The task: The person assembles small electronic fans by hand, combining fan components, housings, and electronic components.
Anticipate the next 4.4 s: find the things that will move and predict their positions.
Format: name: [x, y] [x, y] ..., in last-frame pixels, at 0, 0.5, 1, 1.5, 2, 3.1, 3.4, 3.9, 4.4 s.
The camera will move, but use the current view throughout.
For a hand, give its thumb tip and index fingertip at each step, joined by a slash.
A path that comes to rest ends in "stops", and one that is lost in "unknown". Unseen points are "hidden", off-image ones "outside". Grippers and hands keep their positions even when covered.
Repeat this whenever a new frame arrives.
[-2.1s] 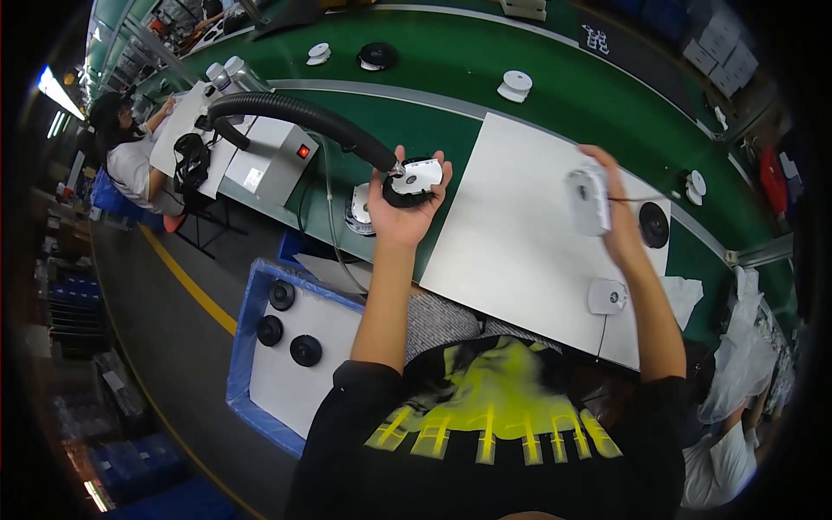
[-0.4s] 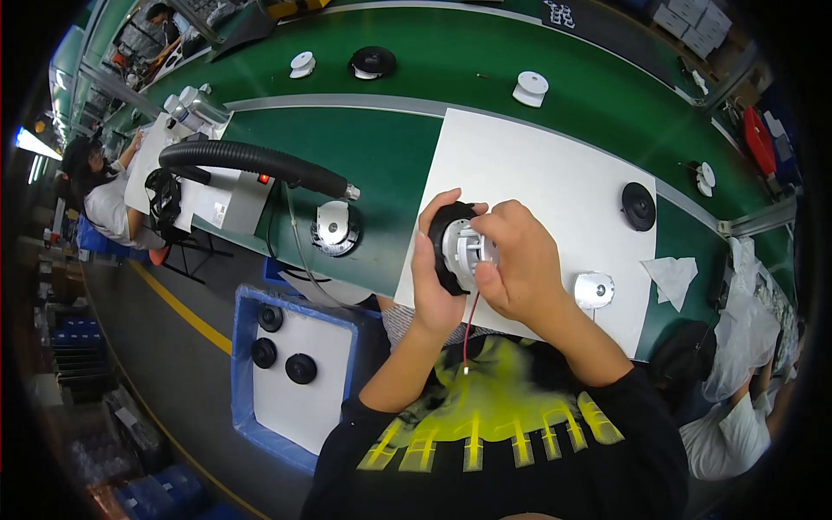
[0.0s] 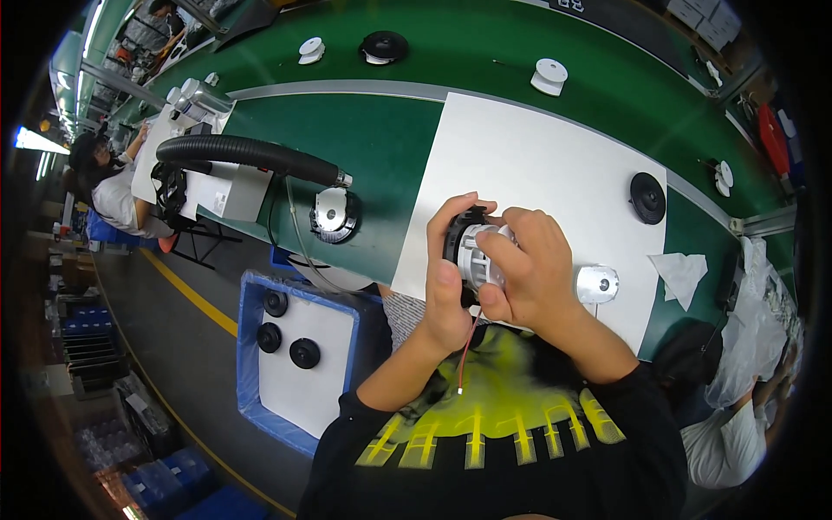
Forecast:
black round fan base with white plate: [459, 250] [490, 312] [571, 218] [689, 197] [738, 189] stops
white fan housing with wire: [484, 255] [509, 312] [590, 218] [744, 189] stops
black round fan base with white plate: [383, 47] [383, 47] [383, 47] [451, 38] [526, 81] [356, 191] [333, 232] [328, 337] [345, 189]
white fan housing with wire: [549, 75] [549, 75] [549, 75] [549, 75] [676, 80] [419, 308] [342, 214] [332, 215] [342, 253]
left hand: [442, 265]/[470, 199] [518, 365]/[521, 243] [563, 277]/[534, 183] [476, 68]/[456, 29] [497, 115]/[511, 76] [336, 178]/[351, 155] [305, 221]/[324, 194] [306, 328]/[324, 298] [320, 180]/[342, 149]
right hand: [475, 286]/[478, 238] [518, 345]/[493, 269] [575, 242]/[599, 167] [630, 89]/[642, 73] [598, 94]/[606, 84] [528, 208]/[503, 185] [418, 155]/[399, 155] [394, 165]/[366, 177] [467, 177]/[440, 172]

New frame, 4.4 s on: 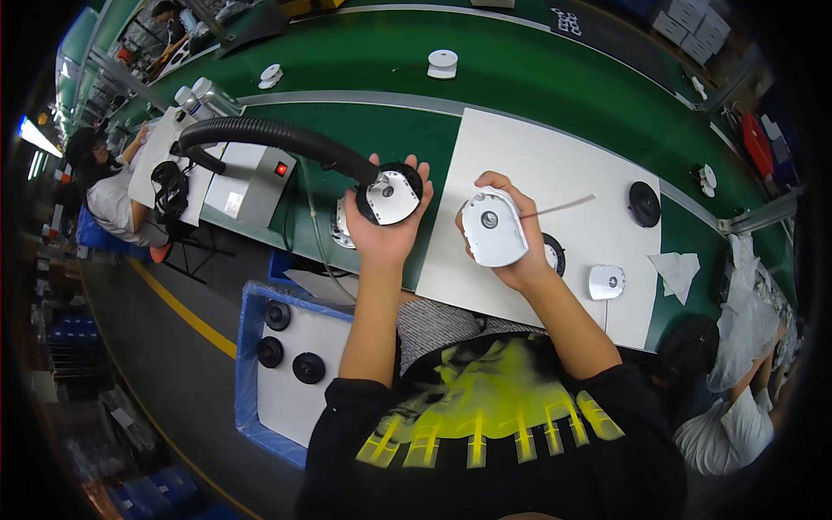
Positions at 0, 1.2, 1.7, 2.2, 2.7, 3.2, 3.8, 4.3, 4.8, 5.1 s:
black round fan base with white plate: [389, 194] [562, 271] [614, 255] [623, 126] [663, 136] stops
white fan housing with wire: [493, 227] [587, 262] [648, 248] [634, 125] [669, 133] stops
black round fan base with white plate: [643, 204] [643, 204] [643, 204] [643, 204] [642, 205] [585, 180] [451, 204] [393, 189] [370, 312] [363, 331]
white fan housing with wire: [442, 64] [442, 64] [442, 64] [442, 64] [442, 64] [442, 64] [555, 86] [516, 142] [412, 189] [397, 197]
left hand: [350, 187]/[375, 157] [536, 325]/[533, 241] [564, 313]/[555, 226] [532, 194]/[519, 163] [565, 141]/[564, 138] [556, 166]/[584, 183] [396, 196]/[428, 168] [350, 197]/[376, 158] [332, 311]/[341, 281] [328, 331]/[335, 304]
right hand: [504, 187]/[479, 182] [545, 310]/[524, 248] [558, 301]/[610, 232] [617, 123]/[627, 96] [629, 201]/[638, 155] [588, 204]/[580, 133] [544, 87]/[551, 70] [539, 113]/[506, 112] [435, 152]/[402, 174] [407, 156]/[394, 171]

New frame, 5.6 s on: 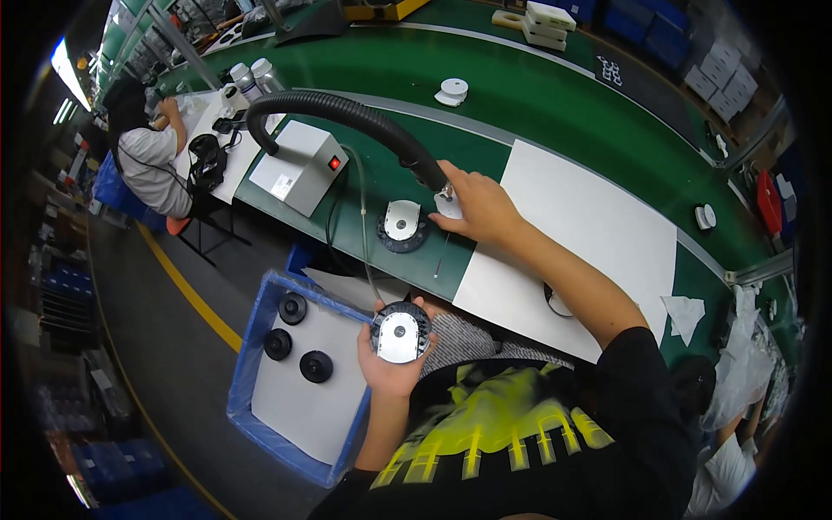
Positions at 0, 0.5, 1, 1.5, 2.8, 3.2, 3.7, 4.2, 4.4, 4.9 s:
black round fan base with white plate: [400, 333] [401, 322] [436, 239] [613, 243] [640, 274] [633, 190] [721, 230] stops
white fan housing with wire: [449, 203] [460, 203] [537, 234] [638, 252] [656, 272] [641, 191] [726, 230] stops
black round fan base with white plate: [559, 300] [559, 300] [559, 300] [559, 300] [559, 300] [559, 300] [532, 289] [513, 292] [501, 304] [460, 320]
white fan housing with wire: [627, 313] [627, 313] [627, 313] [627, 313] [627, 313] [627, 313] [627, 313] [647, 280] [645, 269] [639, 243]
left hand: [367, 325]/[381, 301] [361, 320]/[376, 289] [389, 232]/[411, 207] [523, 241]/[542, 212] [610, 313]/[608, 251] [576, 259]/[560, 220] [524, 276]/[522, 275] [477, 270]/[514, 263] [465, 282]/[502, 272] [427, 306]/[463, 291]
right hand: [439, 217]/[440, 164] [473, 177]/[451, 194] [529, 205]/[500, 213] [612, 267]/[596, 235] [614, 312]/[626, 249] [621, 193]/[631, 156] [627, 269]/[625, 236] [644, 298]/[619, 261] [630, 292]/[606, 257] [640, 264]/[629, 241]

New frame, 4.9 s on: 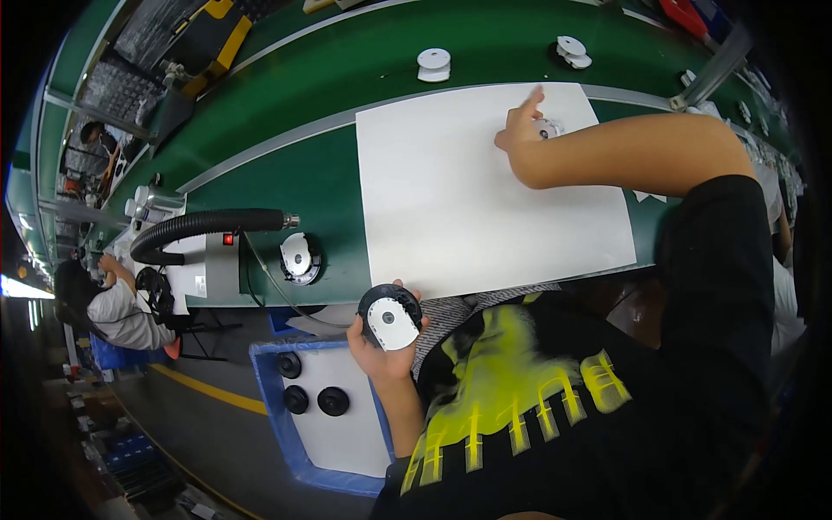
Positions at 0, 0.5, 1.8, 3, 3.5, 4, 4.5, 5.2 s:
black round fan base with white plate: [389, 317] [383, 315] [410, 303] [347, 242] [309, 259] [370, 390] [306, 263] [348, 267]
white fan housing with wire: [546, 131] [539, 130] [518, 162] [551, 181] [363, 191] [338, 226] [374, 212] [386, 258]
white fan housing with wire: [433, 64] [433, 64] [500, 53] [509, 121] stops
left hand: [354, 320]/[381, 287] [350, 317]/[378, 285] [373, 301]/[403, 271] [313, 244]/[324, 213] [282, 265]/[291, 237] [342, 399]/[343, 369] [281, 269]/[286, 241] [346, 293]/[343, 220]
right hand: [560, 153]/[536, 136] [565, 135]/[522, 106] [518, 89]/[506, 72] [560, 205]/[532, 197] [361, 160]/[344, 174] [329, 197]/[312, 210] [365, 184]/[341, 204] [384, 285]/[377, 236]

